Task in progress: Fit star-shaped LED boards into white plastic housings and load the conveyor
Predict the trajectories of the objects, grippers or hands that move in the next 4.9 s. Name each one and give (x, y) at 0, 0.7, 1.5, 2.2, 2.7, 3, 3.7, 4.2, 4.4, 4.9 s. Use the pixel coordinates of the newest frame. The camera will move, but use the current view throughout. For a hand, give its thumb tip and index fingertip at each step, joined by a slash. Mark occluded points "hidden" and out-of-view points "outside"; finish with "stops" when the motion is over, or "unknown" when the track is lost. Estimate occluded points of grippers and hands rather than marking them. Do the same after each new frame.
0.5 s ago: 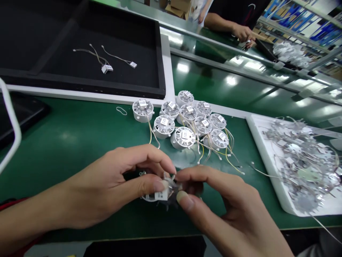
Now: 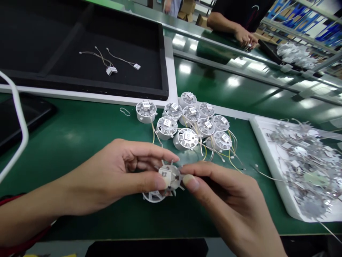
star-shaped LED board: (170, 177) (169, 180) (160, 183) (156, 185) (157, 186) (157, 182) (159, 174) stops
round white plastic housing: (154, 191) (154, 191) (155, 186) (156, 186) (157, 187) (158, 183) (160, 175) stops
white housing with fitted LED board: (146, 111) (146, 111) (146, 111) (146, 111) (146, 111) (146, 111) (146, 111) (146, 111) (146, 111) (142, 119)
left hand: (173, 185)/(178, 164) (171, 186)/(177, 167) (165, 202)/(169, 169) (165, 205)/(158, 174) (164, 193)/(162, 179) (157, 191)/(164, 185) (159, 178)/(169, 177) (158, 182)/(172, 169) (137, 135)/(154, 125) (139, 130)/(149, 112)
right hand: (180, 174)/(170, 181) (179, 173)/(177, 200) (168, 177)/(182, 202) (165, 178)/(181, 195) (181, 179)/(171, 185) (185, 179)/(174, 188) (183, 176)/(173, 177) (193, 166)/(187, 167) (199, 153)/(196, 142) (189, 146)/(186, 122)

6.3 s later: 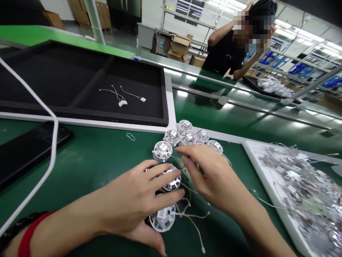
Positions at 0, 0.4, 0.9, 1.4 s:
star-shaped LED board: (162, 214) (142, 188) (135, 171) (138, 171)
round white plastic housing: (162, 216) (142, 189) (135, 171) (138, 172)
white housing with fitted LED board: (172, 178) (148, 162) (137, 149) (143, 149)
white housing with fitted LED board: (163, 151) (165, 153) (185, 175) (175, 178)
left hand: outside/(179, 194) (138, 204)/(152, 179) (136, 183)/(146, 162) (143, 190)/(154, 153)
right hand: (186, 158)/(173, 153) (163, 157)/(159, 151) (188, 182)/(179, 177) (176, 186)/(168, 171)

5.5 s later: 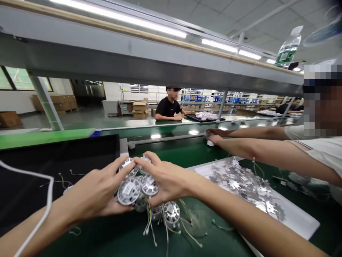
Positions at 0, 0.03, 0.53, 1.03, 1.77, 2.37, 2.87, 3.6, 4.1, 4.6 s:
star-shaped LED board: (129, 190) (132, 183) (149, 149) hidden hidden hidden hidden hidden hidden hidden
round white plastic housing: (129, 191) (132, 184) (149, 149) hidden hidden hidden hidden hidden hidden hidden
white housing with fitted LED board: (150, 185) (151, 179) (158, 148) hidden hidden hidden hidden hidden hidden hidden
bunch of assembled white housings: (156, 208) (156, 208) (156, 208) (156, 208) (156, 208) (156, 208) (156, 208) (156, 206) (161, 196) (162, 183)
left hand: (125, 196)/(135, 162) (128, 191)/(137, 158) (150, 150)/(152, 142) (152, 140)/(151, 134) (148, 141)/(146, 137) (147, 141)/(145, 138) (148, 141)/(147, 136) (138, 223)/(160, 181) (155, 212)/(161, 179) (152, 205)/(163, 173)
right hand: (148, 206)/(131, 158) (150, 198)/(134, 154) (157, 154)/(151, 139) unknown

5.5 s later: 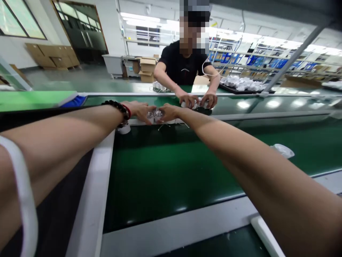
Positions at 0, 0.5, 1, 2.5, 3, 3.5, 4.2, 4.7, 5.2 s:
bunch of assembled white housings: (157, 114) (162, 110) (162, 110) hidden hidden hidden hidden hidden hidden
empty white housing with yellow wire: (124, 128) (124, 128) (140, 168) hidden hidden hidden hidden hidden hidden
empty white housing with white wire: (282, 151) (270, 158) (256, 167) hidden hidden hidden hidden hidden hidden
left hand: (151, 120)/(152, 112) (134, 122)/(134, 116) (148, 184)/(152, 168) unknown
right hand: (159, 119)/(158, 112) (186, 112)/(187, 106) (245, 171)/(243, 163) outside/(304, 255) outside/(330, 252) unknown

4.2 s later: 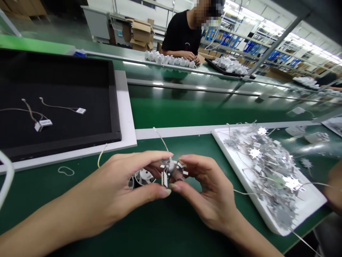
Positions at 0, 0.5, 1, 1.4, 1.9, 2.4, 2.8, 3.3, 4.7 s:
star-shaped LED board: (173, 171) (168, 170) (170, 184) (167, 178) (159, 176) (147, 162) (151, 163) (165, 180) (164, 180)
left hand: (170, 184)/(173, 163) (169, 176)/(176, 150) (176, 184)/(181, 175) (174, 178)/(171, 160) (172, 161)/(154, 168) (160, 147)/(147, 152) (155, 148)/(145, 156) (174, 177)/(161, 175) (179, 179)/(178, 175)
right hand: (169, 183)/(176, 159) (173, 182)/(168, 159) (169, 179)/(169, 174) (168, 190)/(168, 175) (173, 175)/(172, 183) (176, 181)/(169, 170) (185, 170)/(180, 160) (164, 190)/(167, 170) (178, 175)/(174, 180)

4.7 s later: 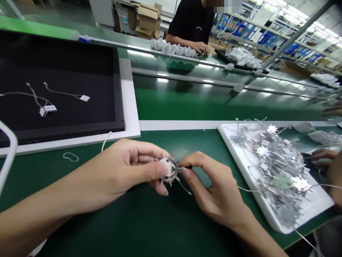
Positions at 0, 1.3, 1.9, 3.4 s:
star-shaped LED board: (169, 170) (168, 175) (173, 180) (174, 174)
left hand: (186, 169)/(184, 166) (177, 168)/(182, 167) (180, 181)/(184, 176) (152, 189)/(162, 185)
right hand: (182, 166)/(179, 172) (176, 172)/(173, 186) (178, 171)/(184, 194) (170, 177)/(181, 184)

